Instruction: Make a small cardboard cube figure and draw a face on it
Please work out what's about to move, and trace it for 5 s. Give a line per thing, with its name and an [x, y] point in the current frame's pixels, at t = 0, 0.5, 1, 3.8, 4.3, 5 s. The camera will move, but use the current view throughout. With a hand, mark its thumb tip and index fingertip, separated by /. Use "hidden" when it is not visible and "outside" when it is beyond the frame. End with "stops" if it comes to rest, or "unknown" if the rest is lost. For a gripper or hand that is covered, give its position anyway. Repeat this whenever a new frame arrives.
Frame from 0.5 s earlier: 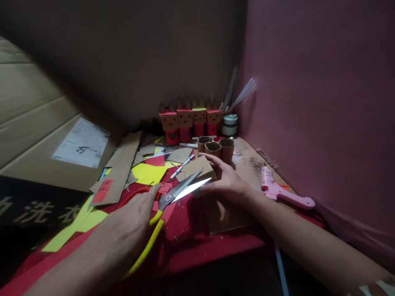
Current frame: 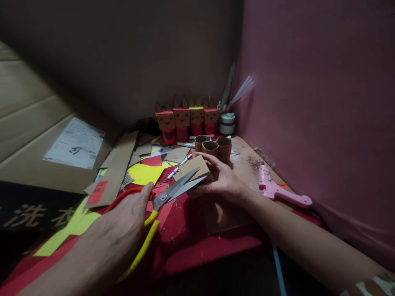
scissors with yellow and red handles: [158, 203] [159, 203] [158, 203] [150, 210] [155, 208] [161, 206]
small cardboard cube: [194, 173] [194, 174] [194, 174] [190, 180] [189, 184] [190, 185]
left hand: [147, 213]/[152, 188] [136, 215]/[154, 192] [136, 213]/[151, 194] [137, 222]/[141, 190] unknown
right hand: [195, 194]/[193, 154] [195, 194]/[194, 155] [195, 194]/[193, 154] [199, 190]/[194, 160] [196, 194]/[191, 163] [195, 193]/[191, 164]

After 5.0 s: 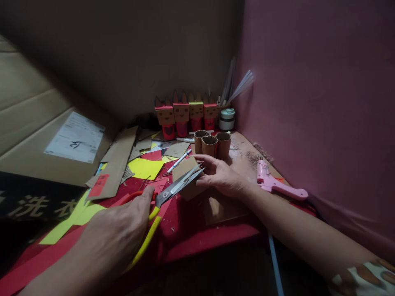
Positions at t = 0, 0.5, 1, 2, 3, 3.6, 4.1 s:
scissors with yellow and red handles: [161, 199] [160, 198] [125, 182] [164, 162] [167, 166] [153, 160] [153, 163]
small cardboard cube: [189, 178] [189, 178] [190, 176] [191, 174] [193, 170] [195, 168] [199, 161]
left hand: [136, 214]/[148, 190] [139, 208]/[151, 190] [136, 191]/[134, 180] [188, 183]/[173, 159] [189, 185]/[169, 156] [177, 172]/[163, 156] [172, 169]/[169, 160]
right hand: [194, 185]/[190, 158] [194, 186]/[189, 158] [198, 181]/[193, 156] [190, 187]/[195, 152] [190, 187]/[195, 151] [193, 185]/[198, 153] [209, 169]/[201, 149]

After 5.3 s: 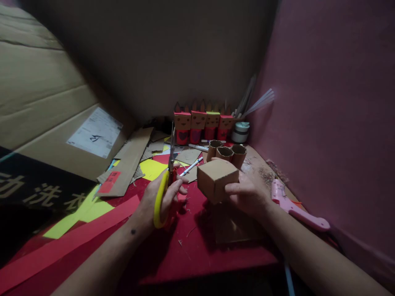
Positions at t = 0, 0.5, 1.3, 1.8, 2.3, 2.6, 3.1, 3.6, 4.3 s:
scissors with yellow and red handles: [170, 172] [178, 177] [192, 188] [193, 188] [192, 188] [192, 189] [194, 188] [178, 176] [194, 177]
small cardboard cube: [218, 180] [223, 172] [226, 164] [225, 165] [224, 165] [224, 164] [223, 165] [221, 174] [215, 198]
left hand: [184, 176]/[185, 179] [187, 188]/[184, 169] [188, 197]/[194, 172] [189, 196]/[195, 173] [189, 197]/[195, 175] [189, 198]/[195, 179] [191, 198]/[194, 174] [189, 186]/[183, 170] [210, 204]/[197, 174]
right hand: [224, 190]/[215, 161] [239, 166]/[221, 162] [230, 172]/[231, 153] [227, 175]/[231, 154] [226, 176]/[231, 155] [226, 176]/[230, 155] [225, 176]/[230, 155] [234, 169]/[218, 162] [212, 178]/[199, 184]

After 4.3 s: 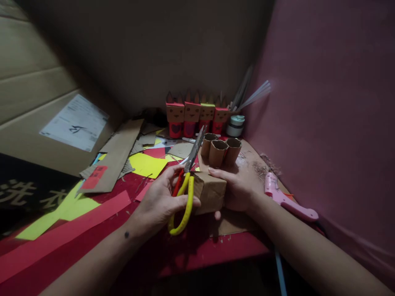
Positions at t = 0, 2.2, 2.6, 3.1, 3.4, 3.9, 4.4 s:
scissors with yellow and red handles: [186, 171] [185, 182] stops
small cardboard cube: [208, 192] [220, 157] stops
left hand: [203, 199]/[190, 168] [187, 192]/[191, 168] [186, 193]/[191, 169] [184, 192]/[190, 170] stops
right hand: [206, 172]/[192, 178] [226, 161]/[225, 143] [222, 163]/[225, 145] [222, 164]/[224, 146] [221, 165]/[225, 145] [229, 155]/[226, 146] [228, 157]/[228, 145]

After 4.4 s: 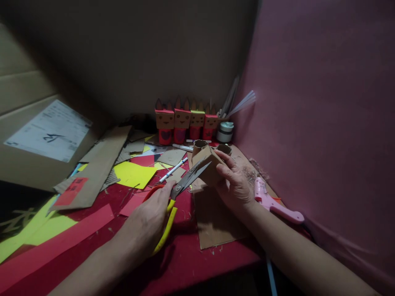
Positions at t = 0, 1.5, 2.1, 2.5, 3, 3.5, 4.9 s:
scissors with yellow and red handles: [175, 192] [175, 192] [178, 199] [179, 199] [175, 197] [155, 189] [124, 212]
small cardboard cube: [207, 165] [203, 171] [202, 170] [203, 170] [200, 171] [204, 189] [206, 195]
left hand: [171, 203]/[176, 180] [171, 203]/[175, 176] [172, 207]/[170, 175] [172, 210]/[166, 176] [166, 205]/[164, 173] [152, 205]/[154, 175] [129, 234]/[137, 201]
right hand: [217, 165]/[218, 152] [215, 167]/[211, 156] [221, 172]/[214, 156] [224, 172]/[217, 155] [218, 172]/[210, 158] [205, 187]/[198, 179] [202, 211]/[197, 187]

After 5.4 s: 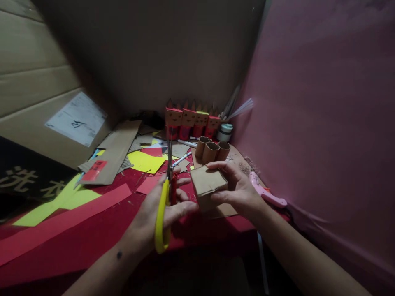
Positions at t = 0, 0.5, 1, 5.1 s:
scissors with yellow and red handles: [169, 178] [183, 183] [184, 182] hidden
small cardboard cube: [208, 187] [214, 192] [212, 194] [223, 173]
left hand: [199, 199]/[187, 181] [215, 206]/[198, 171] [215, 204]/[202, 175] unknown
right hand: [210, 199]/[211, 170] [223, 207]/[220, 191] [220, 206]/[219, 197] [214, 187]/[230, 153]

